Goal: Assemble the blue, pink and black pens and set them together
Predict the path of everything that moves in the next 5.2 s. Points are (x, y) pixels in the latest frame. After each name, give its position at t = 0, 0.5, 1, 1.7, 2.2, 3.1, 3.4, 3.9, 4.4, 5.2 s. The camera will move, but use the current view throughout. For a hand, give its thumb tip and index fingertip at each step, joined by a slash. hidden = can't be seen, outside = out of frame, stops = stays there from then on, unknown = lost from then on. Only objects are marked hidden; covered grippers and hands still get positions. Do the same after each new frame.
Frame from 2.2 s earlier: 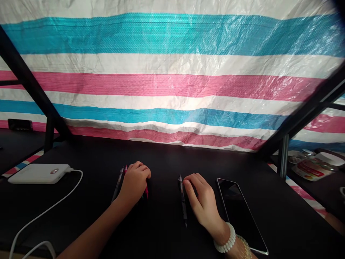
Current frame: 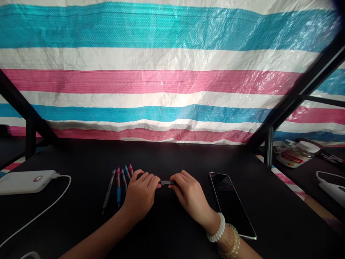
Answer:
black pen with clear barrel and grey grip: (165, 183) (166, 179) (166, 181) (165, 179) (164, 179) (163, 177) (159, 176) (157, 175) (160, 171) (166, 167)
left hand: (156, 180)/(160, 185) (159, 179)/(161, 181) (159, 181)/(162, 181) (158, 182)/(161, 179) (154, 180)/(158, 182) (155, 177)/(151, 170) (152, 171)/(145, 159) (145, 164)/(140, 160) (140, 165)/(138, 160) (148, 169)/(145, 167)
right hand: (171, 184)/(170, 185) (174, 175)/(176, 181) (176, 173)/(176, 181) (174, 176)/(175, 181) (174, 176)/(176, 182) (179, 177)/(180, 178) (175, 185)/(175, 181) (172, 186)/(170, 185) (178, 181)/(176, 180) (185, 173)/(184, 171)

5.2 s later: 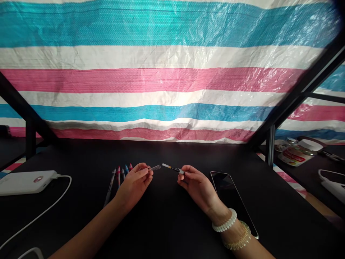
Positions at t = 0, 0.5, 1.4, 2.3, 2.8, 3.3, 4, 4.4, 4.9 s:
black pen with clear barrel and grey grip: (167, 166) (166, 168) (163, 173) (164, 176) (162, 174) (163, 177) stops
left hand: (148, 169)/(145, 167) (149, 168)/(146, 166) (153, 172)/(149, 170) (155, 174)/(151, 173) (154, 172)/(150, 172) (155, 173)/(152, 172) (157, 175)/(153, 174) stops
right hand: (185, 173)/(184, 170) (189, 168)/(189, 167) (185, 171)/(180, 168) (182, 170)/(185, 189) (179, 175)/(176, 176) (178, 182)/(176, 180) (174, 181)/(173, 176) (176, 180)/(176, 182) (176, 179)/(178, 182)

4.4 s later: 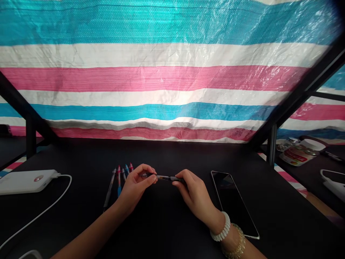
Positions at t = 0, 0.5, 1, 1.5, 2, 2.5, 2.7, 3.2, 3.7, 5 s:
left hand: (157, 175)/(153, 174) (157, 175)/(154, 174) (157, 174)/(154, 172) (158, 176)/(154, 174) (157, 175)/(154, 172) (157, 174)/(154, 171) (157, 176)/(154, 173) (155, 178)/(153, 181) (155, 173)/(152, 172) (161, 179)/(165, 187)
right hand: (176, 180)/(176, 182) (177, 179)/(178, 182) (179, 180)/(176, 179) (178, 176)/(178, 184) (177, 176)/(176, 179) (176, 178)/(175, 180) (175, 178)/(176, 184) (173, 178)/(180, 192) (177, 177)/(174, 176) (178, 178)/(172, 177)

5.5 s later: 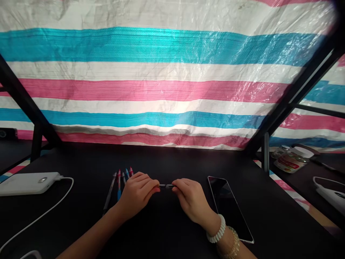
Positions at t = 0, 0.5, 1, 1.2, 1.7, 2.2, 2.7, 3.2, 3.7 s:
black pen with clear barrel and grey grip: (164, 186) (163, 183) (155, 186) (154, 186) (152, 185) (150, 184) (150, 185) (149, 185) (139, 180)
left hand: (158, 186)/(160, 186) (158, 184)/(159, 180) (153, 173)/(150, 165) (152, 172)/(147, 164) (146, 168)/(142, 165) (143, 166)/(139, 161) (144, 166)/(140, 161) (145, 167)/(141, 158) (139, 163)/(136, 157)
right hand: (173, 185)/(173, 192) (172, 182)/(172, 193) (159, 207)/(158, 205) (156, 205)/(156, 204) (160, 192)/(158, 202) (163, 186)/(159, 199) (164, 186)/(159, 199) (164, 186)/(160, 199) (169, 183)/(164, 195)

